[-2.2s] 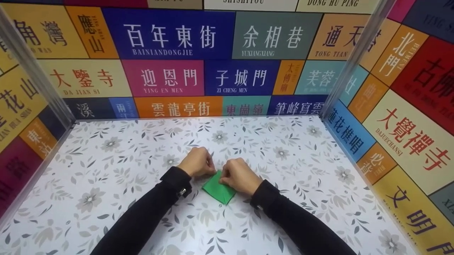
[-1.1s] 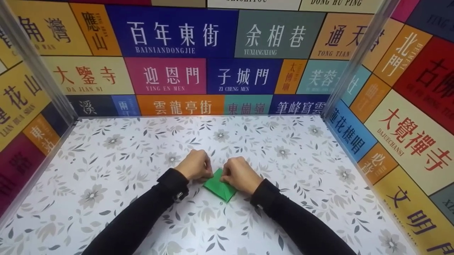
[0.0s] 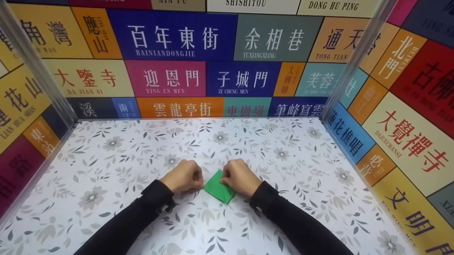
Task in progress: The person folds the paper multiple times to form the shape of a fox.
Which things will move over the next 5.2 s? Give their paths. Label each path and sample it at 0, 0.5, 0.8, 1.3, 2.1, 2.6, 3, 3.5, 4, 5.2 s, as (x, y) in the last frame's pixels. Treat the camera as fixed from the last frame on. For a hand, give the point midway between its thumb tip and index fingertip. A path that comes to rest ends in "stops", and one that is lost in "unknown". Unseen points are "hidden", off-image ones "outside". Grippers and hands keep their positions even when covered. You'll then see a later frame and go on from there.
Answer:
green folded origami paper: (221, 187) (220, 187) (220, 187) (220, 187) (221, 189) (221, 188) (220, 188) (221, 188) (219, 185) (215, 157)
left hand: (206, 182) (206, 183) (206, 182) (207, 180) (219, 176) (220, 177) (220, 177) (220, 176) (218, 172) (210, 151)
right hand: (225, 177) (226, 177) (225, 177) (226, 177) (226, 177) (226, 177) (226, 177) (227, 175) (227, 172) (234, 157)

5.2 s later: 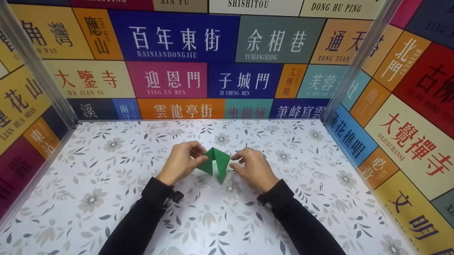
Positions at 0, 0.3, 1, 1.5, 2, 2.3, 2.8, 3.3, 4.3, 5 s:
green folded origami paper: (216, 159) (216, 156) (221, 155) (223, 168) (221, 176) stops
left hand: (211, 154) (210, 150) (214, 152) (217, 164) (215, 176) (215, 181) (216, 183) (220, 182) (220, 181) (212, 174)
right hand: (236, 159) (239, 158) (242, 156) (242, 156) (242, 157) (241, 159) (239, 161) (233, 176) (227, 183) (231, 179)

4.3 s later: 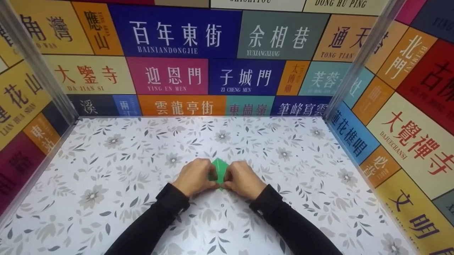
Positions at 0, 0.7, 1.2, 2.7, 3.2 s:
left hand: (221, 178) (213, 171) (211, 171) (208, 164) (208, 158)
right hand: (227, 180) (232, 177) (241, 166) (245, 164) (247, 159)

